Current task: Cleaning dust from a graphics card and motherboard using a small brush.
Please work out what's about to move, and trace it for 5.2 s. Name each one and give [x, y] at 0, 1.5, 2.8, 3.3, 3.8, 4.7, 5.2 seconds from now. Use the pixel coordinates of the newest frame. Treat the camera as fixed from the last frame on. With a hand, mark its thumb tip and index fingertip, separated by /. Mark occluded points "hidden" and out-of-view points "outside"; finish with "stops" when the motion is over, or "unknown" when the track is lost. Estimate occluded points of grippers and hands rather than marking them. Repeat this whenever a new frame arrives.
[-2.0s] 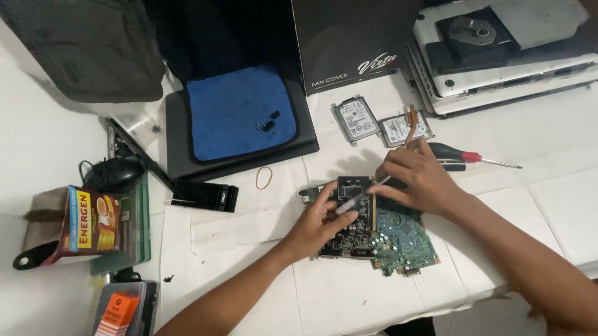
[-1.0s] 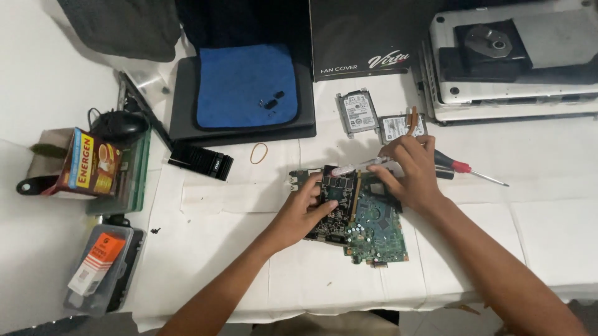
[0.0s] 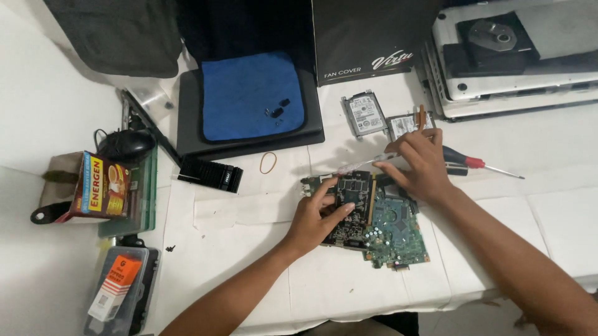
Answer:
clear toothbrush: [374, 160] [377, 177] [378, 177] [367, 194] [366, 193] [371, 196] [372, 193]
left hand: [351, 206]/[341, 179] [335, 196]/[340, 181] [331, 195]/[336, 181] stops
right hand: [378, 163]/[390, 152] [374, 180]/[393, 162] [381, 178]/[396, 165] [372, 194]/[384, 180] [366, 192]/[382, 176] [374, 188]/[384, 176] [372, 192]/[383, 175]

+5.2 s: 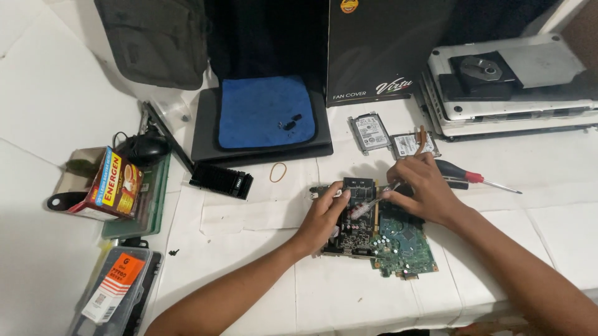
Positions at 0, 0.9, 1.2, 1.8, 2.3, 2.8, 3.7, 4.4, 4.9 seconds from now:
clear toothbrush: [379, 199] [370, 201] [370, 191] [389, 164] [378, 195] [387, 171] [391, 181] [393, 182] [376, 198]
left hand: [343, 192]/[347, 183] [342, 189]/[341, 184] [364, 211]/[350, 177] [362, 213]/[346, 181] [360, 213]/[348, 180] [363, 212]/[350, 181] [353, 207]/[350, 184] [350, 200]/[346, 184] [344, 193]/[342, 182]
right hand: [380, 197]/[390, 183] [372, 203]/[387, 190] [379, 191]/[391, 187] [402, 164]/[410, 161] [390, 188]/[396, 181] [397, 169]/[409, 166] [402, 169]/[410, 171] [403, 171]/[414, 166] [382, 191]/[395, 184]

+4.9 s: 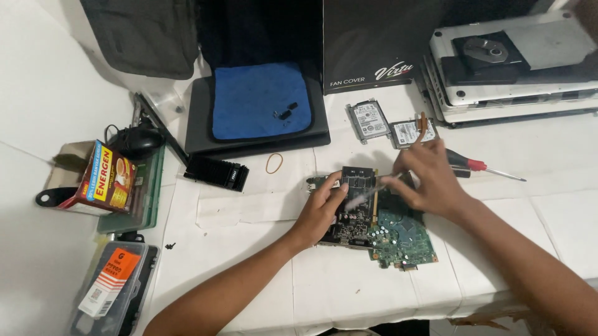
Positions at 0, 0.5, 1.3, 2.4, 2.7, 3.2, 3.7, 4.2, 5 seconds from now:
clear toothbrush: [375, 190] [381, 173] [377, 179] [377, 181] [378, 181] [378, 180] [397, 188] [383, 213] [394, 190]
left hand: [341, 186]/[340, 174] [349, 186]/[347, 175] [347, 190]/[343, 176] [348, 191]/[344, 176] [349, 192]/[344, 177] [350, 192]/[345, 177] [345, 191]/[345, 176] [354, 189]/[349, 173] [349, 193]/[345, 180]
right hand: [381, 183]/[394, 175] [386, 169]/[401, 163] [383, 173]/[397, 167] [384, 173]/[396, 169] [385, 173]/[395, 170] [382, 177]/[395, 169] [390, 165]/[411, 166] [370, 199]/[387, 181] [394, 165]/[411, 149]

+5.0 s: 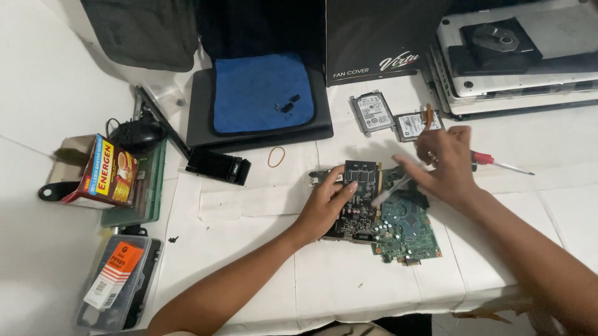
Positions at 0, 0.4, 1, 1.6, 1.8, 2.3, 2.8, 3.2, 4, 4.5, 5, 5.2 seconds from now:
clear toothbrush: [398, 185] [392, 185] [389, 185] [375, 201] [382, 186] [377, 200] [395, 169] [383, 172] [380, 171] [381, 169] [387, 148] [382, 166]
right hand: [398, 159]/[416, 143] [396, 160]/[414, 147] [396, 164]/[412, 149] [376, 180]/[391, 167] [392, 164]/[407, 157] [380, 177]/[395, 179] [406, 147]/[418, 151] [382, 176]/[396, 164] [383, 173]/[386, 165] [383, 172]/[386, 165] [395, 154]/[400, 152] [389, 163]/[396, 161]

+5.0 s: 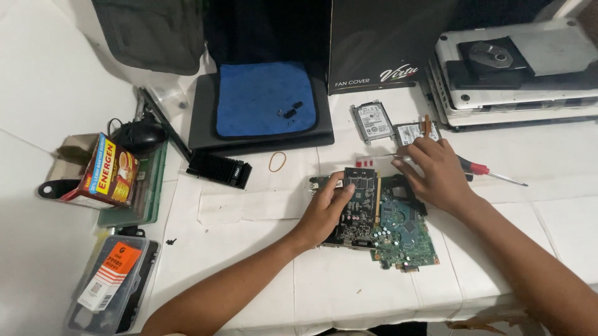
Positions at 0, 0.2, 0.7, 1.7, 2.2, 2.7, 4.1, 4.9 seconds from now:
clear toothbrush: [389, 156] [383, 173] [389, 169] [378, 184] [381, 172] [375, 192] [385, 172] [376, 186]
right hand: [396, 162]/[401, 160] [391, 171]/[397, 169] [398, 166]/[406, 165] [387, 189]/[398, 185] [393, 174]/[402, 171] [382, 194]/[392, 189] [394, 172]/[404, 171] [380, 187]/[392, 183]

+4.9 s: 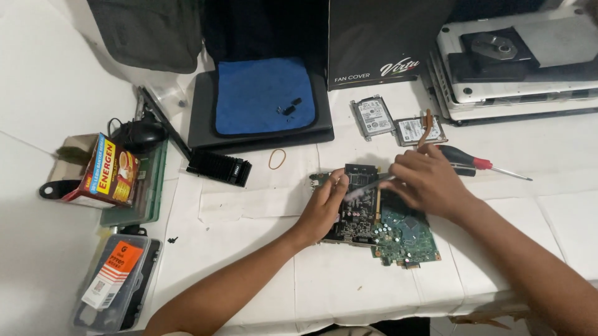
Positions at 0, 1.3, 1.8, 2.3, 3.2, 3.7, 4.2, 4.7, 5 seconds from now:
clear toothbrush: [377, 183] [382, 172] [382, 172] [383, 172] [385, 171] [385, 172] [374, 194] [385, 171] [377, 184]
right hand: [381, 183]/[394, 179] [390, 172]/[400, 167] [390, 174]/[399, 170] [390, 174]/[399, 169] [388, 174]/[400, 171] [389, 175]/[399, 170] [377, 192]/[390, 186] [390, 171]/[403, 164] [378, 186]/[388, 179]

